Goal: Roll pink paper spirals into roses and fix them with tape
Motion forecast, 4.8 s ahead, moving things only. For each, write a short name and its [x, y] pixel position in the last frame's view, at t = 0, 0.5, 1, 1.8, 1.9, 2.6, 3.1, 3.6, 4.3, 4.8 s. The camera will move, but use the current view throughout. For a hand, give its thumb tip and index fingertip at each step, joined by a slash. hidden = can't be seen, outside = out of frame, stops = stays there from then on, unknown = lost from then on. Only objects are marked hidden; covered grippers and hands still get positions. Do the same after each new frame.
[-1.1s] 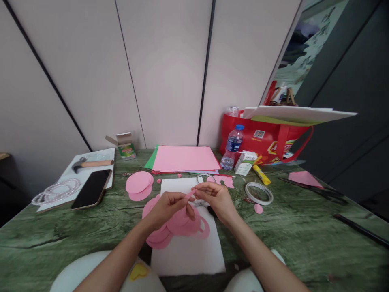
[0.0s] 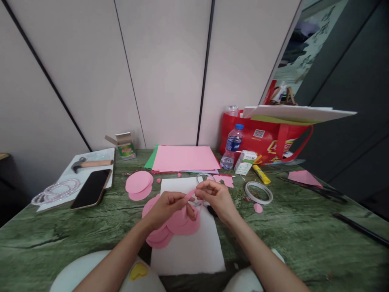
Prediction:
left hand: [189, 199]/[194, 214] [189, 198]/[194, 212] [190, 198]/[195, 212] [190, 199]/[195, 210] [190, 200]/[194, 210] [190, 201]/[194, 211] [190, 200]/[195, 211] [190, 200]/[193, 212] [191, 203]/[196, 210] [189, 198]/[194, 201]

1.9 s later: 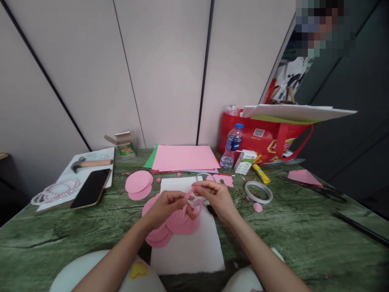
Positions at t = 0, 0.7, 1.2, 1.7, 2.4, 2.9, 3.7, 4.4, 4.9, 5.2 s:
left hand: [189, 199]/[194, 210] [190, 201]/[193, 211] [189, 199]/[194, 210] [190, 200]/[193, 212] [190, 202]/[195, 209] [189, 197]/[194, 200] [188, 198]/[191, 203] [186, 197]/[188, 202] [188, 198]/[191, 202] [189, 198]/[192, 203]
right hand: [197, 188]/[194, 185] [195, 193]/[197, 190] [196, 192]/[195, 187] [196, 192]/[197, 189] [195, 193]/[194, 191] [196, 191]/[197, 187] [196, 190]/[197, 189] [191, 192]/[193, 190] [194, 190]/[194, 187] [193, 193]/[192, 190]

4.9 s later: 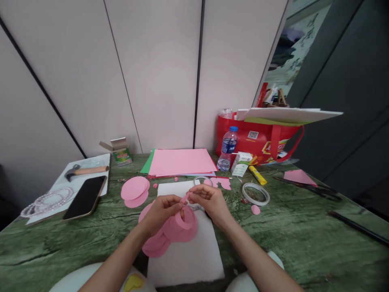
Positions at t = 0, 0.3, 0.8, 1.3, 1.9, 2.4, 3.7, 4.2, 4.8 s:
left hand: [185, 204]/[188, 209] [186, 204]/[189, 209] [185, 207]/[188, 209] [187, 212]/[189, 208] [186, 206]/[188, 212] [186, 209]/[188, 210] stops

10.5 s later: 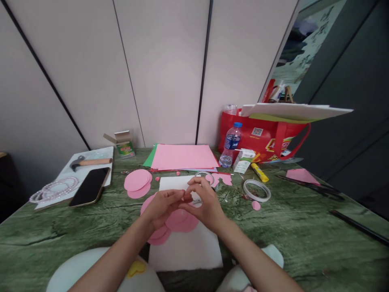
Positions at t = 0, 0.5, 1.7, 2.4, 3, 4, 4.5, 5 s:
left hand: [185, 193]/[189, 196] [184, 190]/[188, 193] [187, 193]/[187, 190] [185, 196]/[188, 194] [187, 196]/[189, 191] [188, 193]/[189, 187] [187, 194]/[188, 191] [187, 196]/[193, 188]
right hand: [183, 202]/[186, 195] [188, 194]/[186, 197] [189, 192]/[186, 192] [192, 196]/[186, 195] [190, 194]/[189, 197] [189, 194]/[188, 200] [185, 194]/[188, 201] [190, 196]/[190, 202]

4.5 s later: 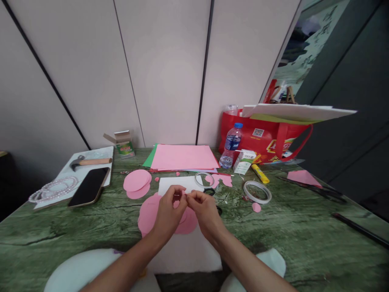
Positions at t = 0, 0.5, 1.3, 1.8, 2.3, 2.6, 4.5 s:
pink paper spiral rose: [185, 194] [187, 195] [187, 194] [188, 195] [189, 195] [189, 195] [179, 189]
left hand: [186, 195]/[187, 193] [186, 198]/[192, 189] [186, 198]/[189, 187] [186, 197]/[190, 185] [186, 199]/[191, 192] [187, 200]/[194, 195] [182, 191]/[182, 187]

